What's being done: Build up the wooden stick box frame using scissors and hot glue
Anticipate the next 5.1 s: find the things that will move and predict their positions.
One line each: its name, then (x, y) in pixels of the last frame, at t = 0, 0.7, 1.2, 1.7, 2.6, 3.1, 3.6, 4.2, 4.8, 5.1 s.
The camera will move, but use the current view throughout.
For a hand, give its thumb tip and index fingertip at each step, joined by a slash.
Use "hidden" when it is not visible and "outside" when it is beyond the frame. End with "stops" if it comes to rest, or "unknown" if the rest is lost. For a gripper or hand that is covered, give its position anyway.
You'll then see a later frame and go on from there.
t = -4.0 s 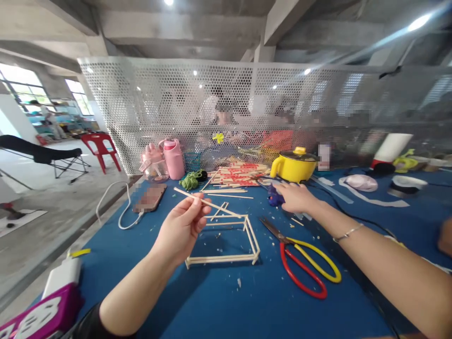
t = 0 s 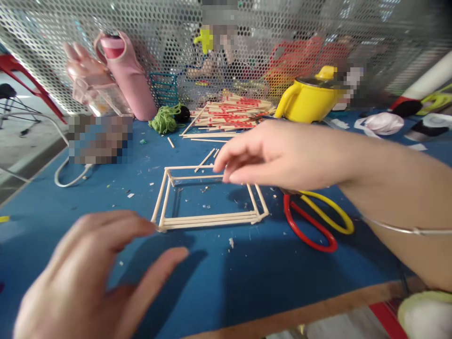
right hand: (236, 178)/(220, 176) (262, 226)/(267, 223) (255, 220)/(266, 229) (257, 222)/(264, 228) (255, 217)/(263, 231) (255, 219)/(264, 228) unknown

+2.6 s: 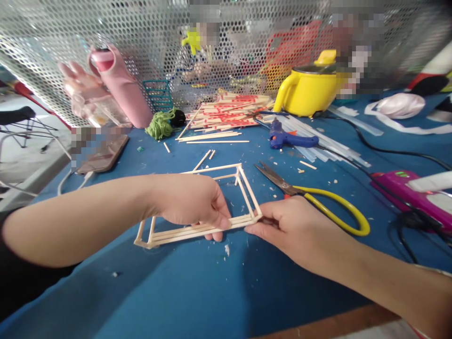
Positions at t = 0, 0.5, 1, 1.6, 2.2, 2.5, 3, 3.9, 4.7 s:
left hand: (230, 226)/(225, 242) (221, 205)/(220, 207) (142, 259)/(138, 240) (160, 245)/(161, 244) (158, 244)/(160, 245) (157, 244)/(155, 246) outside/(133, 328) unknown

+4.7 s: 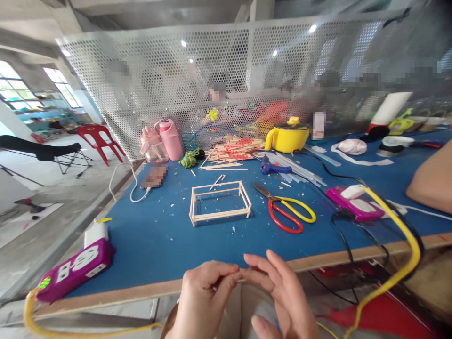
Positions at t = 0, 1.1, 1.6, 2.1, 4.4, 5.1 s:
left hand: (233, 272)/(239, 274) (197, 216)/(198, 221) unknown
right hand: (268, 309)/(273, 253) (248, 210)/(248, 201) (226, 290)/(231, 262) (258, 244)/(250, 234) (238, 183)/(233, 184) (210, 214)/(198, 211)

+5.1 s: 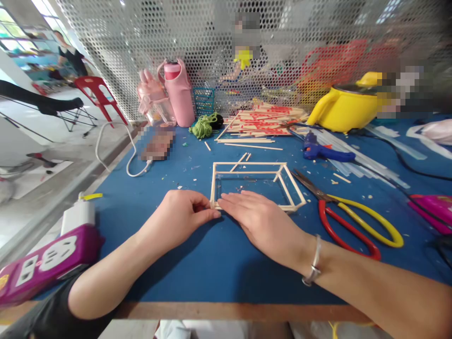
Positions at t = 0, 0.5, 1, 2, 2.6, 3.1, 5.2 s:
left hand: (221, 211)/(211, 217) (224, 216)/(213, 208) (265, 196)/(259, 201) (277, 205)/(259, 215) (277, 205)/(267, 215) (279, 203)/(268, 216) (213, 217)/(212, 220)
right hand: (234, 213)/(216, 205) (379, 141)/(361, 117) (307, 256)/(290, 244) (297, 216)/(297, 220) (294, 213)/(295, 219) (294, 212)/(298, 221) (297, 215)/(294, 216)

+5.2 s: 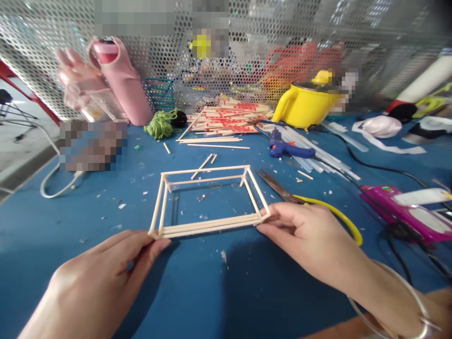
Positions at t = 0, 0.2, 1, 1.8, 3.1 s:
long wooden stick: (210, 225) (212, 223) (217, 221) (213, 219) (209, 215)

